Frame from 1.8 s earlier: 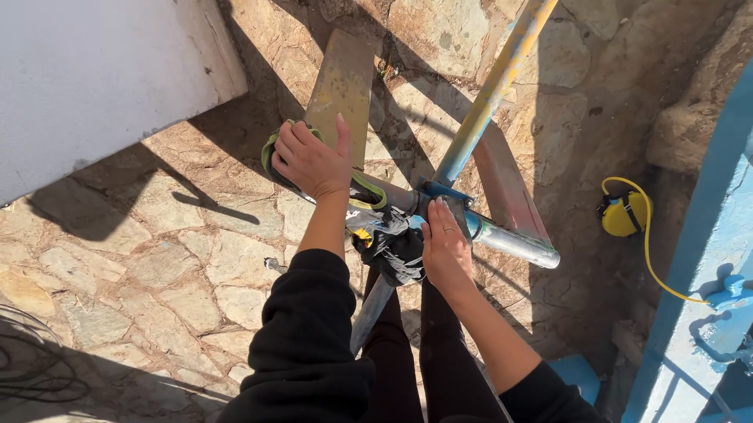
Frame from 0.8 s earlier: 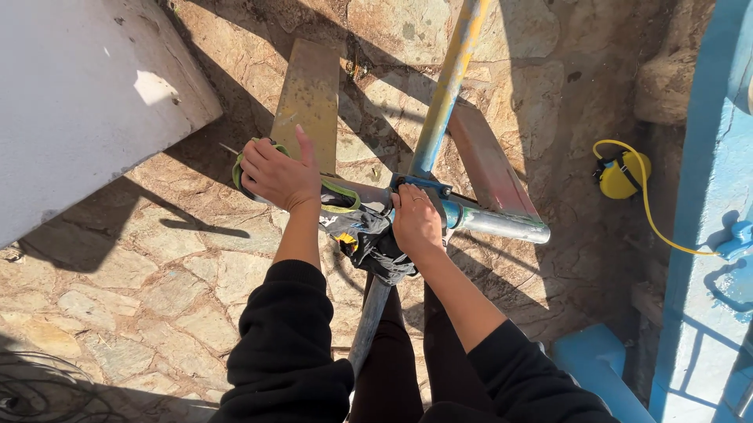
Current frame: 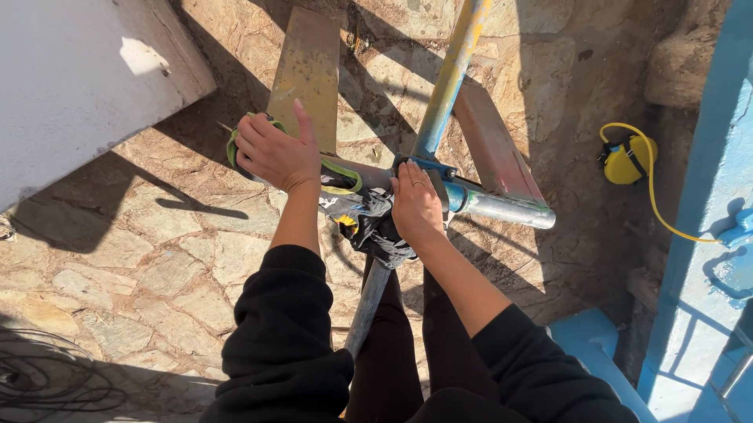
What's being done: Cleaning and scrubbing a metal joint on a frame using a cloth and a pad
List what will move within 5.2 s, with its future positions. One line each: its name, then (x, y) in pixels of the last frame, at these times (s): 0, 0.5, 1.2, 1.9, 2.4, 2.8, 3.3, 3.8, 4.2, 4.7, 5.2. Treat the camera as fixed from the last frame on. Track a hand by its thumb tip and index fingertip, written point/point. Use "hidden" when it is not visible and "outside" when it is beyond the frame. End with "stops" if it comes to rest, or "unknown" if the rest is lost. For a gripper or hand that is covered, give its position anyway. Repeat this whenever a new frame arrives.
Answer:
dark grey scrubbing pad: (433, 186) (472, 193) (445, 182) (427, 182) (429, 180) (432, 194) (428, 183) (469, 197) (475, 205) (450, 199) (467, 193)
right hand: (391, 181)/(402, 164) (440, 195)/(450, 178) (411, 187)/(420, 167) (391, 188)/(402, 165) (393, 179)/(402, 162) (399, 203)/(406, 180) (394, 186)/(401, 164) (434, 195)/(445, 179) (447, 208)/(453, 188) (419, 199)/(426, 180) (439, 190)/(446, 174)

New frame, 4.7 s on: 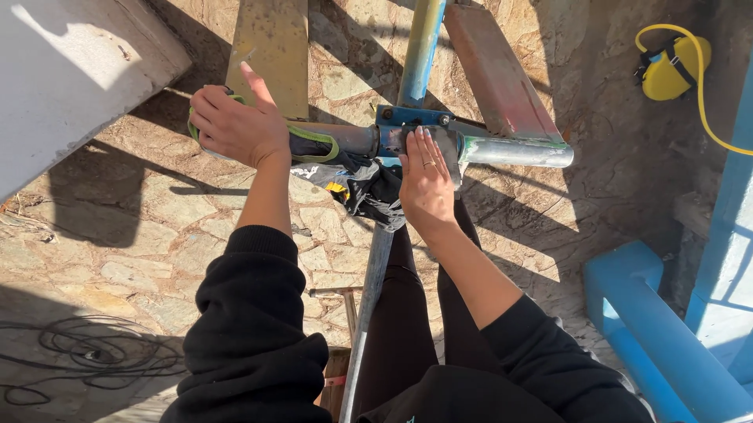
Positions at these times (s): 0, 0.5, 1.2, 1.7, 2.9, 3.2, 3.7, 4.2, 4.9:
dark grey scrubbing pad: (440, 153) (459, 143) (454, 138) (438, 152) (449, 131) (453, 132) (421, 136) (416, 137) (431, 138)
right hand: (406, 157)/(411, 134) (427, 144)/(434, 124) (423, 136)/(428, 117) (409, 159)/(413, 135) (415, 135)/(420, 118) (420, 135)/(423, 119) (386, 141)/(389, 121) (379, 135)/(382, 121) (406, 154)/(415, 128)

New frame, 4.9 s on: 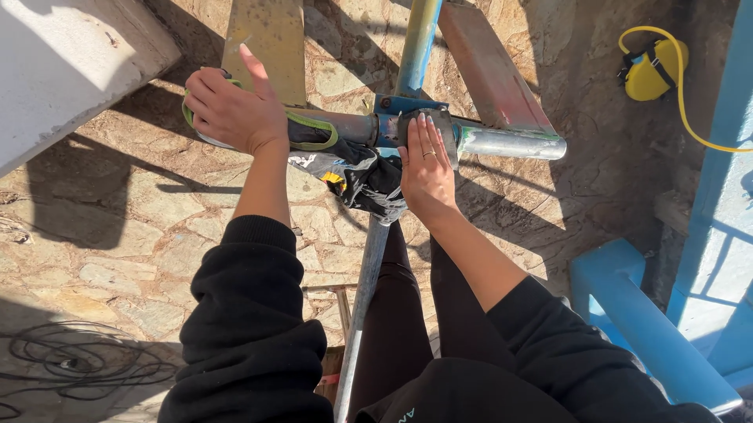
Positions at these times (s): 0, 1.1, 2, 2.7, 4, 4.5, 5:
dark grey scrubbing pad: (428, 132) (430, 128) (426, 136) (430, 128) (414, 162) (468, 145) (461, 133)
right hand: (404, 148)/(413, 121) (424, 160)/(437, 124) (437, 174)/(431, 138) (433, 171)/(437, 129) (407, 190)/(417, 162) (453, 174)/(441, 139) (435, 154)/(437, 118)

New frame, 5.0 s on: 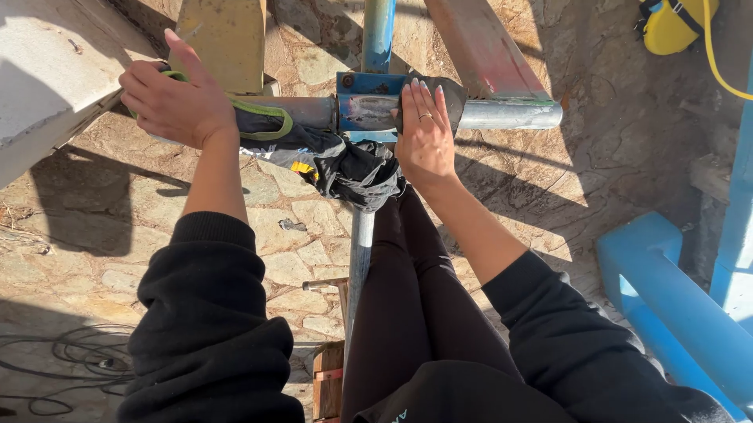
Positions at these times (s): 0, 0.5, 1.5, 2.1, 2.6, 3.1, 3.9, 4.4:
dark grey scrubbing pad: (435, 102) (441, 118) (431, 110) (414, 95) (403, 109) (386, 98) (425, 111) (419, 110)
right hand: (410, 129)/(406, 87) (405, 135)/(412, 110) (396, 137)/(401, 97) (415, 124)/(389, 89) (406, 141)/(388, 117) (399, 135)/(371, 97) (393, 134)/(405, 102) (409, 146)/(398, 109)

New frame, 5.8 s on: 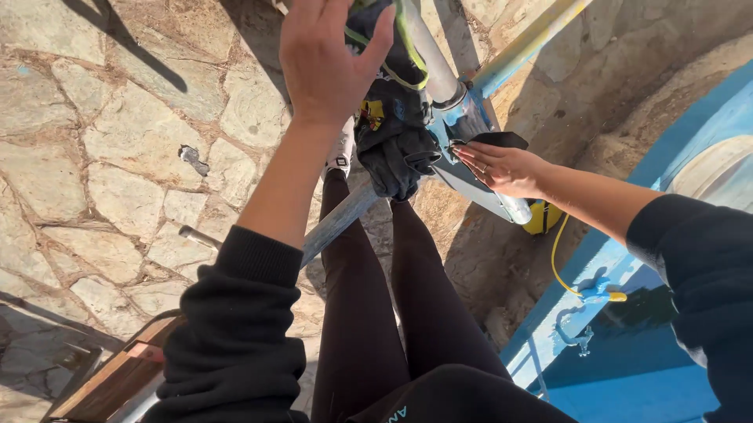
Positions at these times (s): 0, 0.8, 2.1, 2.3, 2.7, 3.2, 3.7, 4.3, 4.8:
dark grey scrubbing pad: (494, 149) (477, 130) (497, 148) (497, 135) (493, 142) (483, 118) (491, 151) (497, 172) (486, 120)
pair of black work gloves with green trim: hidden (282, 280) (300, 284) (304, 284) (308, 280) (309, 274) (312, 280) (310, 274) (311, 272)
right hand: (480, 170)/(460, 159) (472, 166)/(454, 154) (489, 167)/(464, 157) (492, 158)/(463, 144) (486, 164)/(459, 155) (480, 152)/(454, 140) (483, 170)/(457, 159) (485, 188)/(461, 177) (477, 157)/(453, 143)

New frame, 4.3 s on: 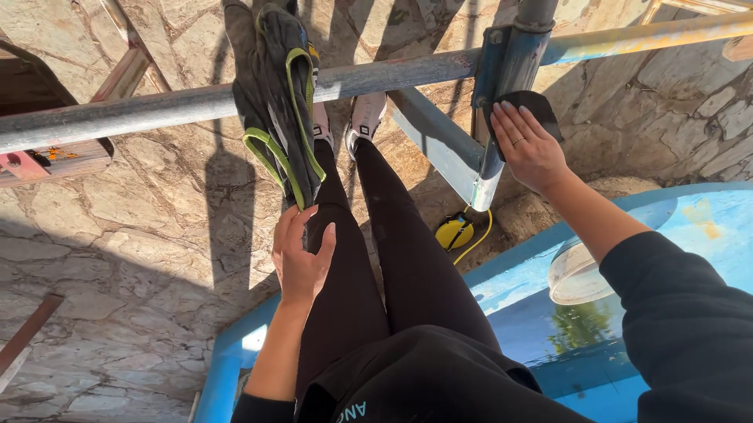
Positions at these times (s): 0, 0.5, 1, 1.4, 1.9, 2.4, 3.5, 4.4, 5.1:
dark grey scrubbing pad: (527, 120) (551, 62) (533, 83) (537, 59) (531, 101) (534, 76) (518, 117) (529, 92) (537, 96)
left hand: (329, 226)/(316, 211) (323, 225)/(312, 211) (318, 229)/(307, 213) (314, 231)/(300, 215) (314, 233)/(298, 215) (324, 229)/(310, 212) (340, 229)/(322, 207) (337, 229)/(318, 209) (340, 222)/(323, 202)
right hand: (503, 132)/(489, 107) (513, 97)/(501, 70) (492, 115)/(487, 87) (497, 93)/(494, 69) (507, 112)/(499, 80) (503, 94)/(504, 62) (492, 126)/(500, 91) (504, 101)/(505, 67) (510, 114)/(510, 82)

